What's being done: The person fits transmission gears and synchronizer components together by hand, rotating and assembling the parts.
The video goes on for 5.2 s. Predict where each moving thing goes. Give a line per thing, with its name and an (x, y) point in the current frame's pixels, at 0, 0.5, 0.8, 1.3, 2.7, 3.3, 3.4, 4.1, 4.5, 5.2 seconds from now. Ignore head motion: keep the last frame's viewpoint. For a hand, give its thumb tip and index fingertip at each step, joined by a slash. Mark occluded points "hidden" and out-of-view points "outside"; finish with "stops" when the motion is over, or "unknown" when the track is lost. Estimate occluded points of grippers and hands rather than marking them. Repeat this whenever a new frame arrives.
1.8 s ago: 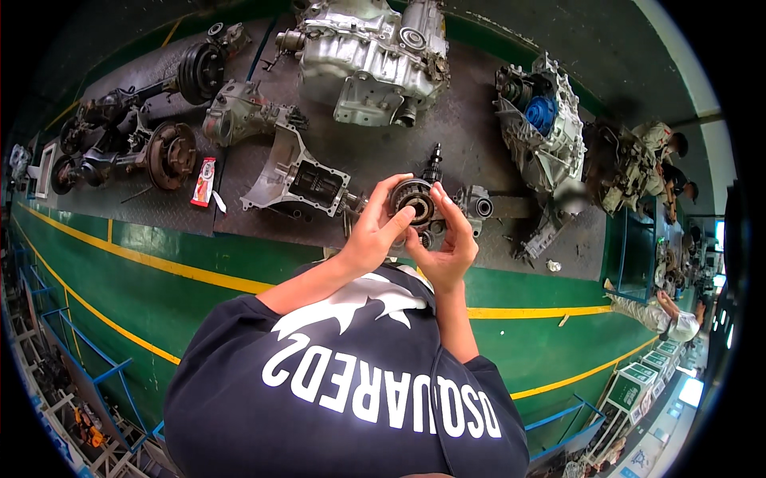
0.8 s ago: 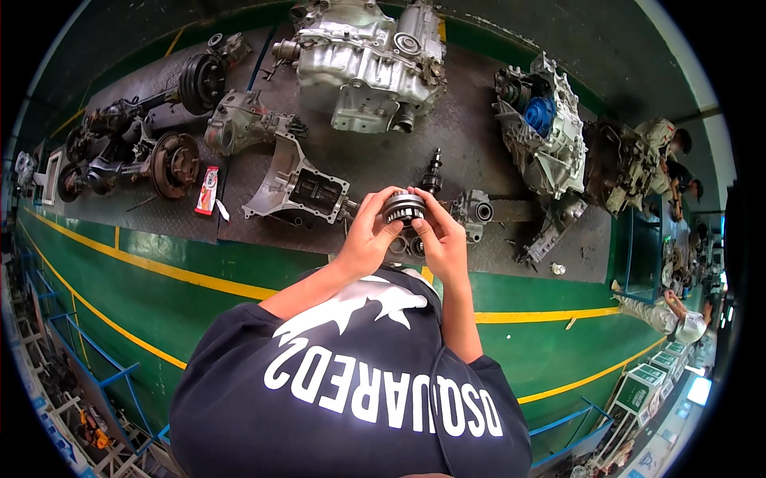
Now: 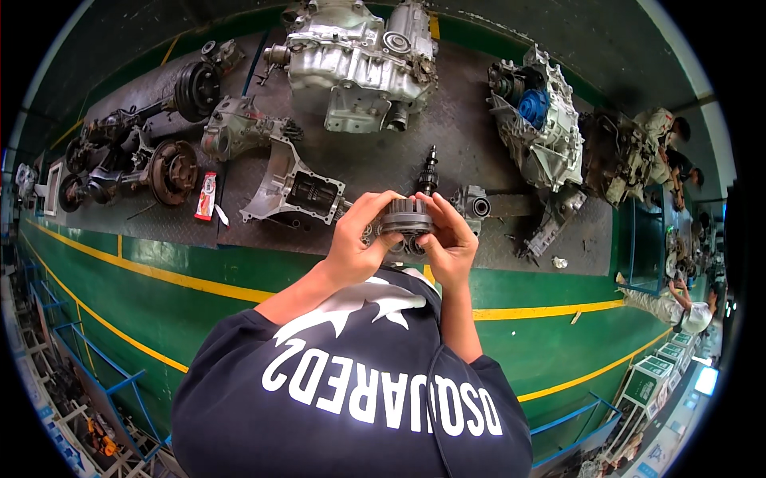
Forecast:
synchronizer sleeve ring assembly: (406, 220) (409, 226) (411, 225) (411, 226) (414, 230) (410, 233) (410, 233) (407, 243) (407, 260) (402, 240)
left hand: (401, 235)/(401, 200) (401, 223)/(406, 215) (404, 222)/(410, 213) (399, 223)/(407, 215) (407, 256)/(407, 210) (403, 260)/(403, 209) (404, 259)/(403, 209) (385, 247)/(404, 227) (387, 247)/(405, 237) (391, 245)/(396, 216)
right hand: (416, 237)/(432, 197) (394, 246)/(413, 192) (397, 244)/(411, 199) (393, 243)/(410, 199) (420, 253)/(435, 213) (413, 261)/(434, 218) (412, 261)/(432, 218) (414, 262)/(439, 218) (420, 260)/(430, 232) (417, 246)/(432, 218)

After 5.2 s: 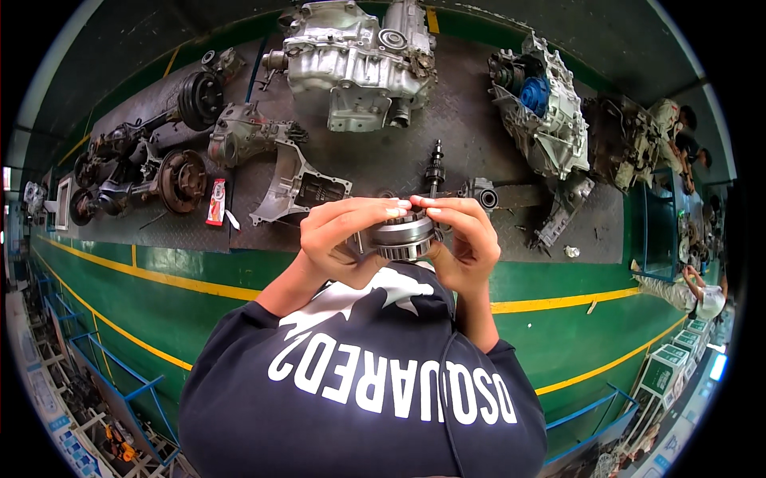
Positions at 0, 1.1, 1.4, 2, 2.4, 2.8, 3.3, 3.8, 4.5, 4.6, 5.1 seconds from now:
synchronizer sleeve ring assembly: (402, 234) (404, 234) (405, 233) (409, 225) (409, 221) (405, 213) (406, 211) (415, 208) (410, 211) stops
left hand: (393, 240)/(394, 211) (405, 254)/(398, 208) (406, 254)/(399, 209) (404, 240)/(404, 206) (407, 234)/(409, 201) (405, 224)/(408, 195) (408, 220)/(412, 192) (411, 224)/(417, 190) (419, 224)/(417, 186) (419, 223)/(417, 193) (417, 224)/(410, 196)
right hand: (417, 240)/(431, 211) (429, 261)/(421, 205) (434, 251)/(421, 207) (418, 233)/(419, 191) (422, 222)/(416, 192) (424, 210)/(410, 201) (424, 207)/(411, 195) (440, 204)/(413, 195) (435, 204)/(405, 200) stops

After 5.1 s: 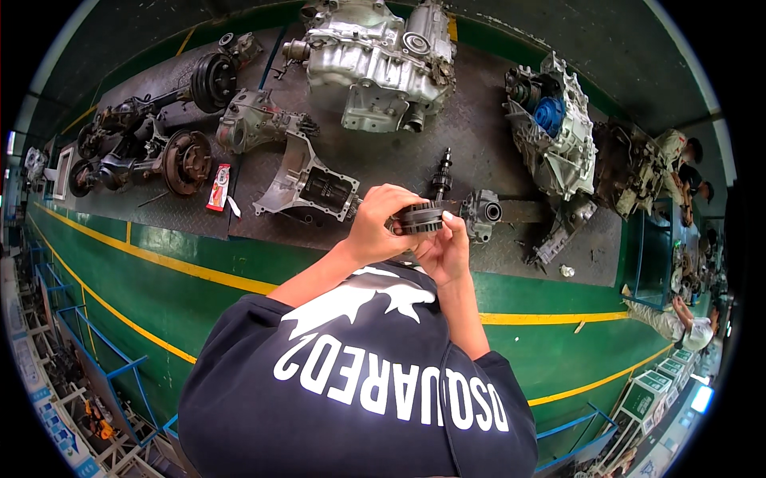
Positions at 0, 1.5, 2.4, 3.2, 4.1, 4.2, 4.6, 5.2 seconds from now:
synchronizer sleeve ring assembly: (420, 219) (423, 219) (419, 228) (405, 215) (401, 210) (402, 203) (411, 187) hidden
left hand: (427, 231)/(424, 203) (423, 236)/(423, 197) (414, 239)/(414, 218) (409, 223)/(406, 207) (406, 210)/(397, 205) (407, 203)/(397, 199) (409, 191)/(400, 189) (420, 197)/(421, 187)
right hand: (447, 214)/(413, 207) (449, 217)/(414, 209) (449, 221)/(410, 204) (420, 214)/(413, 214) (404, 209)/(409, 209) (399, 204)/(410, 197) (403, 186)/(412, 177) (425, 192)/(431, 190)

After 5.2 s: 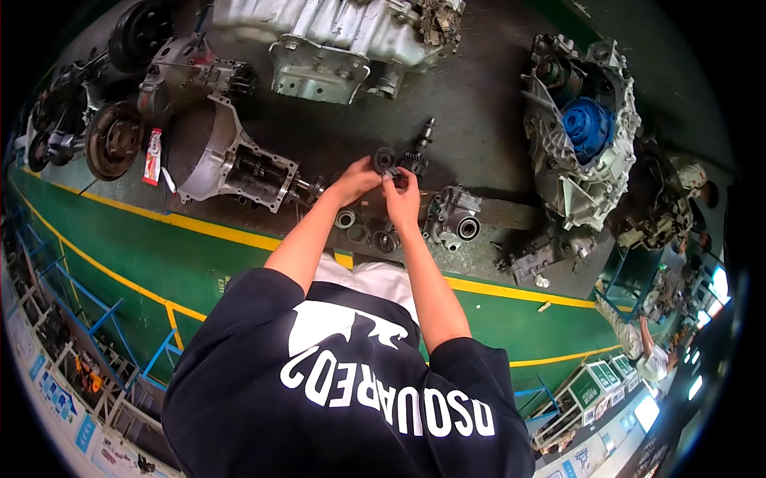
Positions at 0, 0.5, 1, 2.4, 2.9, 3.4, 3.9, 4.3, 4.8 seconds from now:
large toothed transmission gear: hidden hidden hidden hidden hidden (340, 168) (333, 171) (286, 209) (301, 206)
short dark splined hub: (399, 180) (406, 237) (390, 211) (357, 174) (357, 170) hidden hidden hidden hidden
metal bearing sleeve ring: hidden hidden hidden hidden hidden hidden (354, 197) (329, 195) (271, 213)
left hand: (384, 181)/(389, 163) (394, 175)/(395, 143) (363, 161)/(367, 132) (295, 236)/(299, 222) (291, 239)/(295, 226) (336, 166)/(327, 155) (331, 172)/(324, 161) (276, 190)/(287, 189) (286, 171)/(316, 182)
right hand: (391, 176)/(401, 170) (414, 235)/(416, 228) (377, 215)/(393, 202) (355, 185)/(363, 163) (361, 170)/(363, 161) (345, 174)/(344, 159) (345, 219)/(349, 198) (335, 201)/(339, 184) (295, 217)/(296, 190)

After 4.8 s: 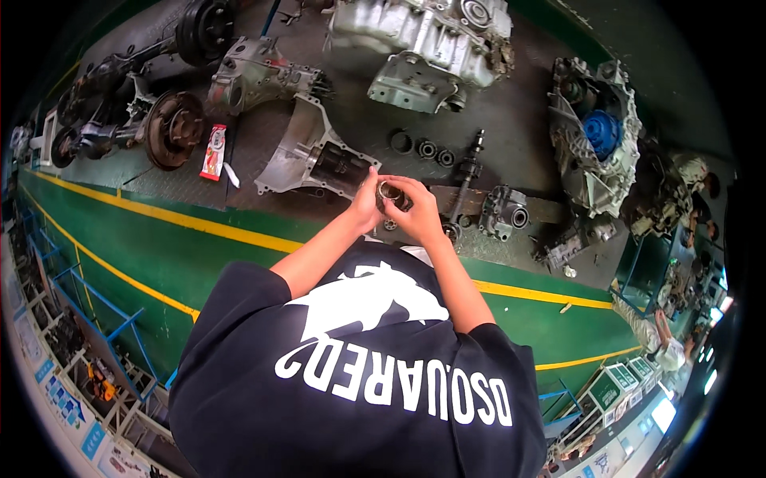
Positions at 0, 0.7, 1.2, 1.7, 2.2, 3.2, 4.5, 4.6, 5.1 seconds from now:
large toothed transmission gear: (383, 198) (361, 227) (360, 229) (382, 222) (416, 237) (444, 237) (464, 280) (473, 286) (418, 254)
metal bearing sleeve ring: (390, 191) (415, 192) stops
left hand: (370, 167)/(395, 178) (357, 198)/(369, 209) (353, 201)/(367, 211) (371, 194)/(389, 203) (405, 206)/(423, 213) (439, 210)/(451, 208) (427, 245)/(439, 239) (418, 234)/(427, 232) (417, 218)/(439, 250)
right hand: (389, 204)/(391, 180) (420, 196)/(419, 183) (415, 233)/(418, 219) (408, 243)/(414, 216) (428, 255)/(432, 224) (439, 256)/(460, 225) (476, 302)/(465, 266) (484, 307)/(474, 275) (420, 272)/(435, 245)

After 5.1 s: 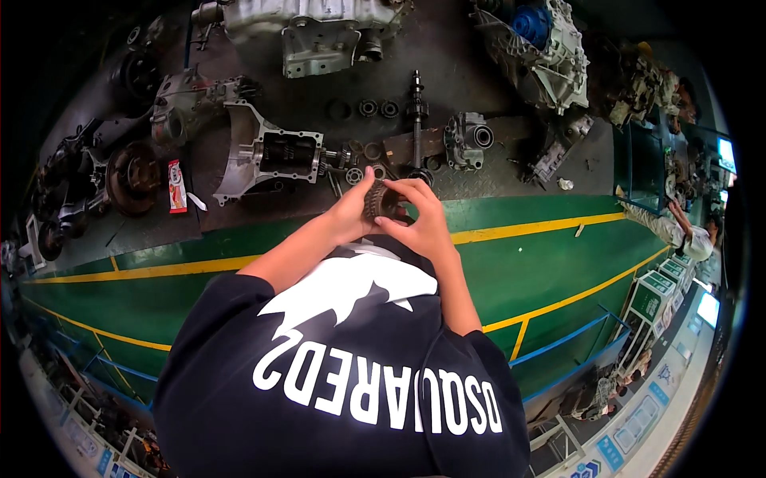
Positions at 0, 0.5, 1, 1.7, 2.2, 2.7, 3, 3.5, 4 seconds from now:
large toothed transmission gear: (379, 201) (373, 212) (365, 194) (341, 203) (315, 218) (339, 216) (344, 200) (362, 178) (375, 175)
metal bearing sleeve ring: (373, 152) (373, 152) (373, 152) (373, 152) (373, 152) (377, 131) (333, 194) (365, 179) (372, 179)
left hand: (368, 166)/(404, 192) (366, 183)/(393, 201) (340, 165)/(390, 170) (333, 183)/(347, 180) (306, 209)/(308, 205) (328, 210)/(325, 207) (329, 189)/(343, 178) (347, 162)/(368, 155) (360, 166)/(372, 156)
right hand: (386, 218)/(390, 183) (381, 226)/(382, 190) (380, 212)/(375, 169) (386, 178)/(383, 160) (384, 159)/(376, 144) (373, 145)/(378, 128) (351, 202)/(339, 175) (372, 191)/(371, 160) (372, 194)/(380, 163)

